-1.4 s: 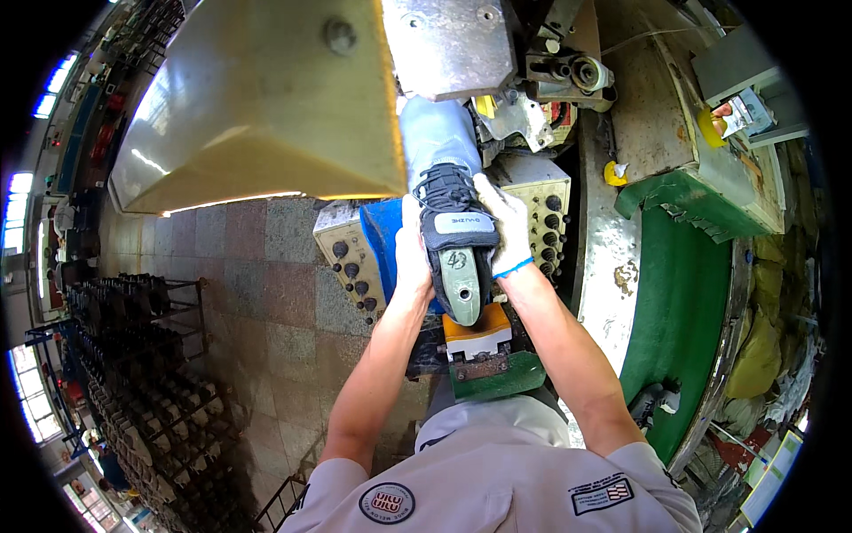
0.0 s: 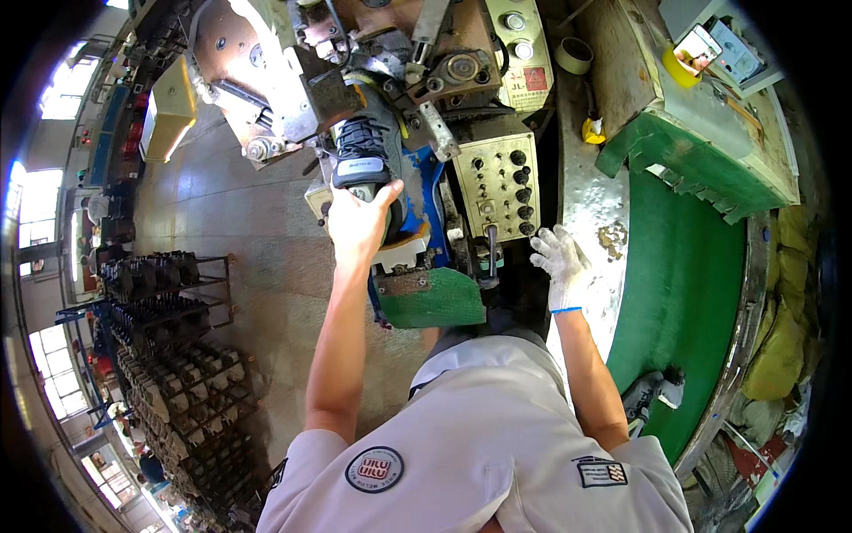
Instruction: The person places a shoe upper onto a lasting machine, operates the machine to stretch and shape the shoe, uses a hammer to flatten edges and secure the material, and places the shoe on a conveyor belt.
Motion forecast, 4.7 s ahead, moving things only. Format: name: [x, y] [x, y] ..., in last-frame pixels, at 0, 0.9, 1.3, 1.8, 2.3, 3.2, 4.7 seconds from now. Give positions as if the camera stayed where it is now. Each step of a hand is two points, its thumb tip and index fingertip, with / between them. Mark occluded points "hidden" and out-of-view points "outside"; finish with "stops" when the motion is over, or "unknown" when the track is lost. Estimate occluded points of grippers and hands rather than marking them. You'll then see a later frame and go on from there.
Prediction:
grey laced shoe on a last: [365, 157] [367, 153] [435, 209] [542, 263] [583, 302] [644, 352] [644, 352]
wooden-handled claw hammer: [736, 112] [736, 112] [736, 112] [736, 112] [736, 112] [736, 112] [532, 293]
left hand: [397, 185]/[355, 177] [392, 185]/[354, 172] [383, 251]/[417, 227] [505, 162]/[542, 184] [632, 258]/[625, 259] [443, 266]/[435, 258] [461, 252]/[455, 244]
right hand: [566, 237]/[555, 228] [564, 231]/[555, 225] [545, 179]/[483, 166] [596, 270]/[597, 196] [633, 292]/[636, 239] [730, 158]/[721, 170] [526, 305]/[528, 287]

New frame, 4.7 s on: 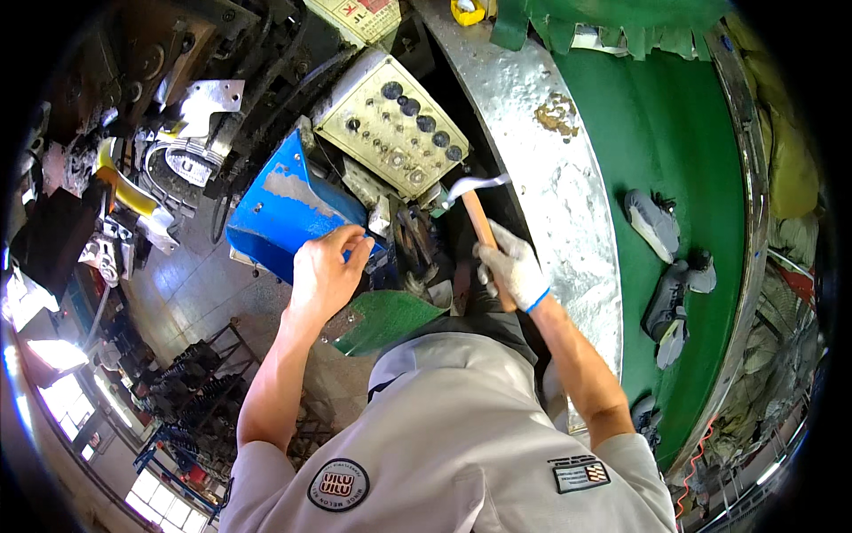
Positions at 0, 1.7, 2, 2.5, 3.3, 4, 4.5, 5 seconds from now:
wooden-handled claw hammer: [483, 233] [481, 246] [470, 225] [445, 181] [439, 164] [449, 218] [509, 208] [501, 236]
left hand: [367, 244]/[359, 236] [361, 243]/[354, 233] [364, 245]/[356, 234] [361, 243]/[355, 233] [361, 241]/[353, 232] [359, 240]/[353, 230] [326, 244]/[318, 235] [294, 276]/[320, 267]
right hand: [482, 251]/[479, 224] [491, 250]/[478, 256] [483, 236]/[467, 246] [461, 195]/[475, 206] [466, 177]/[480, 188] [482, 218]/[479, 216] [523, 240]/[522, 244] [497, 273]/[502, 275]

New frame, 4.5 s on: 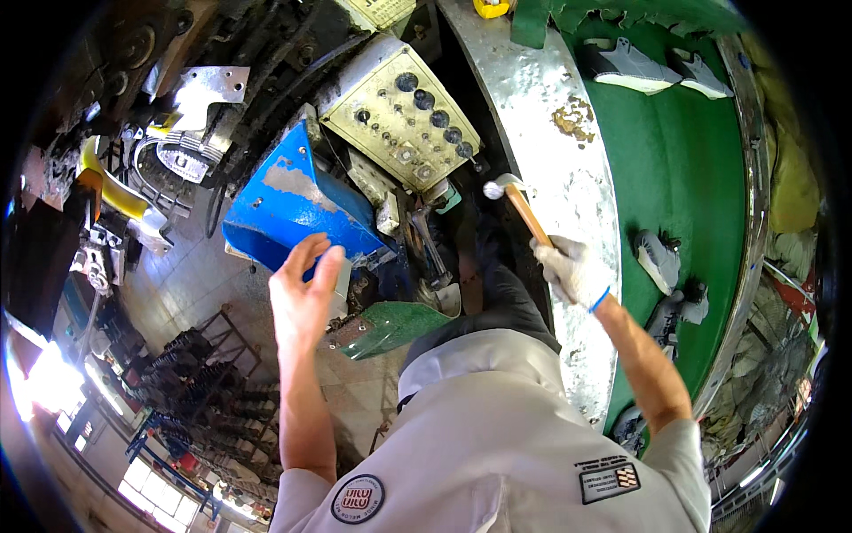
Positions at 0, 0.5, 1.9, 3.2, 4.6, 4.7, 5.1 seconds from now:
grey laced shoe on a last: [631, 69] [631, 69] [631, 69] [631, 69] [631, 69] [671, 93] [710, 130]
wooden-handled claw hammer: [527, 219] [520, 244] [448, 194] [436, 194] [551, 126] stops
left hand: [335, 250]/[324, 238] [295, 276]/[322, 267] [295, 276]/[327, 268] [303, 275]/[339, 265] [284, 300]/[303, 282] [284, 297]/[302, 280] [299, 284]/[311, 279]
right hand: [538, 250]/[535, 253] [510, 283]/[514, 284] [451, 212]/[453, 201] [438, 224]/[446, 216] [636, 99]/[637, 118] [642, 91]/[643, 108] [661, 125]/[630, 102]

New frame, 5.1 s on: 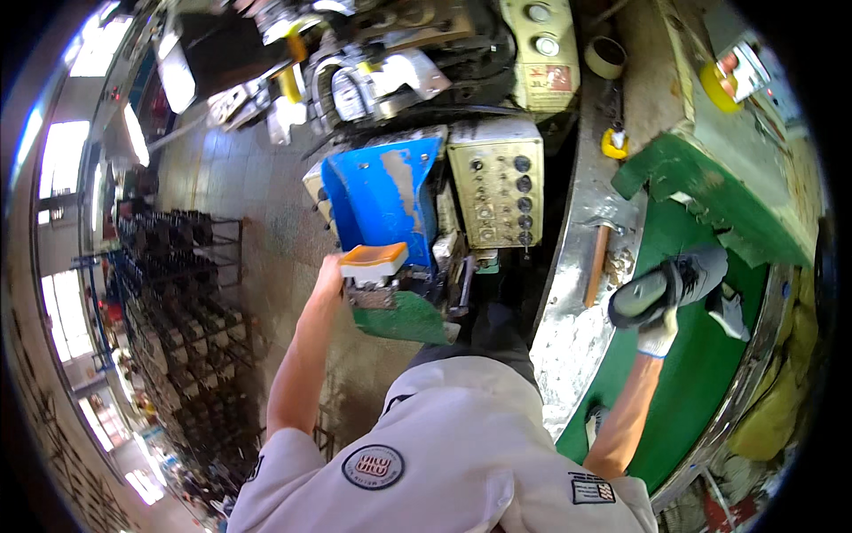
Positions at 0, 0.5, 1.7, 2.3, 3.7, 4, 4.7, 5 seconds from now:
grey laced shoe on a last: [670, 284] [367, 208] [340, 151] [354, 150] [343, 155] [351, 150] [451, 284] [518, 329]
left hand: [351, 245]/[360, 248] [358, 177]/[365, 172] [327, 139]/[361, 139] [331, 144]/[369, 137] [372, 191]/[341, 173] [380, 188]/[349, 171] [393, 268]/[416, 264] [514, 292]/[532, 244]
right hand: [676, 301]/[665, 273] [432, 186]/[410, 189] [389, 129]/[378, 135] [394, 122]/[383, 138] [598, 275]/[591, 267] [570, 262]/[565, 254] [528, 234]/[491, 187] [577, 319]/[571, 240]

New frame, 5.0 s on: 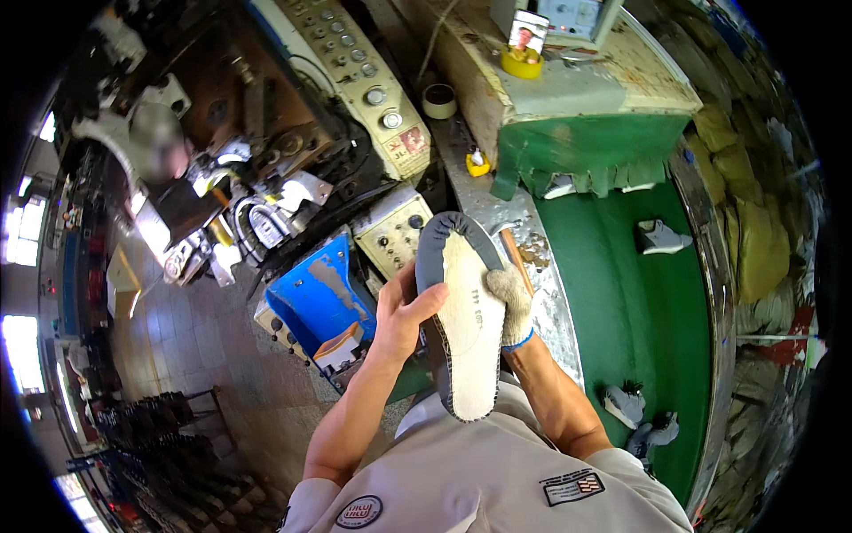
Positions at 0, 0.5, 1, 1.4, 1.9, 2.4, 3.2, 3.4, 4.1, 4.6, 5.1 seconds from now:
grey laced shoe on a last: [462, 313] [553, 318] [611, 337] [627, 359] stops
grey laced shoe on a last: [662, 239] [662, 239] [662, 239] [662, 239] [620, 250] [364, 276] [281, 271] [282, 271] [287, 271] [291, 285] [277, 275]
left hand: [442, 288]/[439, 257] [561, 256]/[559, 261] [584, 264]/[572, 271] [519, 302]/[512, 309] [495, 273]/[492, 274] [320, 261]/[328, 260] [261, 277]/[285, 265] [263, 275]/[288, 261] [271, 274]/[298, 263] [262, 306]/[273, 293] [305, 287]/[266, 287]
right hand: [493, 274]/[463, 237] [584, 295]/[562, 250] [626, 294]/[621, 285] [652, 252]/[658, 272] [625, 274]/[614, 261] [391, 254]/[382, 248] [301, 248]/[300, 243] [304, 245]/[304, 242] [305, 243]/[301, 252] [430, 246]/[420, 246] [470, 263]/[463, 260]

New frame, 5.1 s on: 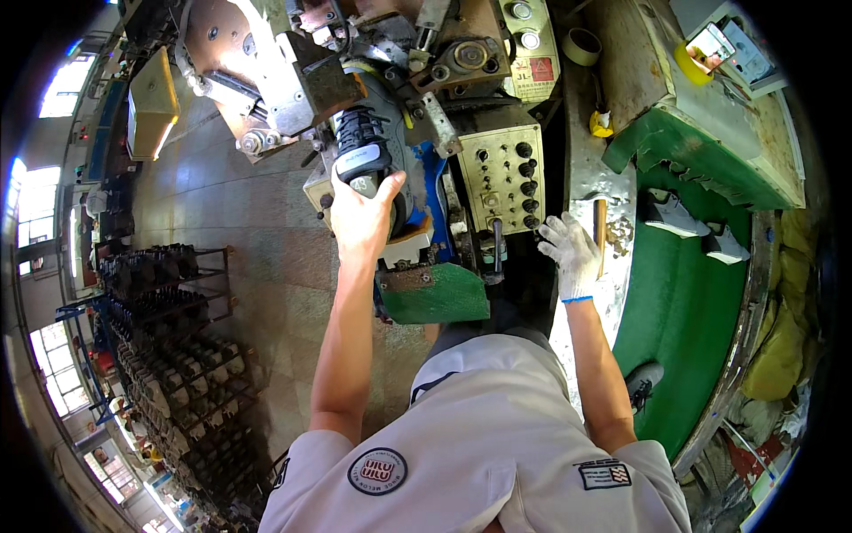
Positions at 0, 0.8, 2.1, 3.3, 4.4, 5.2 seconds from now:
grey laced shoe on a last: [366, 149] [374, 149] [633, 305] [633, 359] stops
wooden-handled claw hammer: [600, 232] [600, 232] [600, 232] [594, 222] [515, 306] [480, 307]
left hand: [400, 175]/[346, 160] [398, 176]/[357, 155] [670, 252]/[665, 261] [491, 215]/[481, 210] [487, 253]/[470, 248] [490, 214]/[481, 218]
right hand: [576, 224]/[564, 216] [569, 242]/[560, 236] [686, 309]/[675, 255] [585, 247]/[597, 239] [497, 321]/[496, 323] [469, 310]/[474, 310]

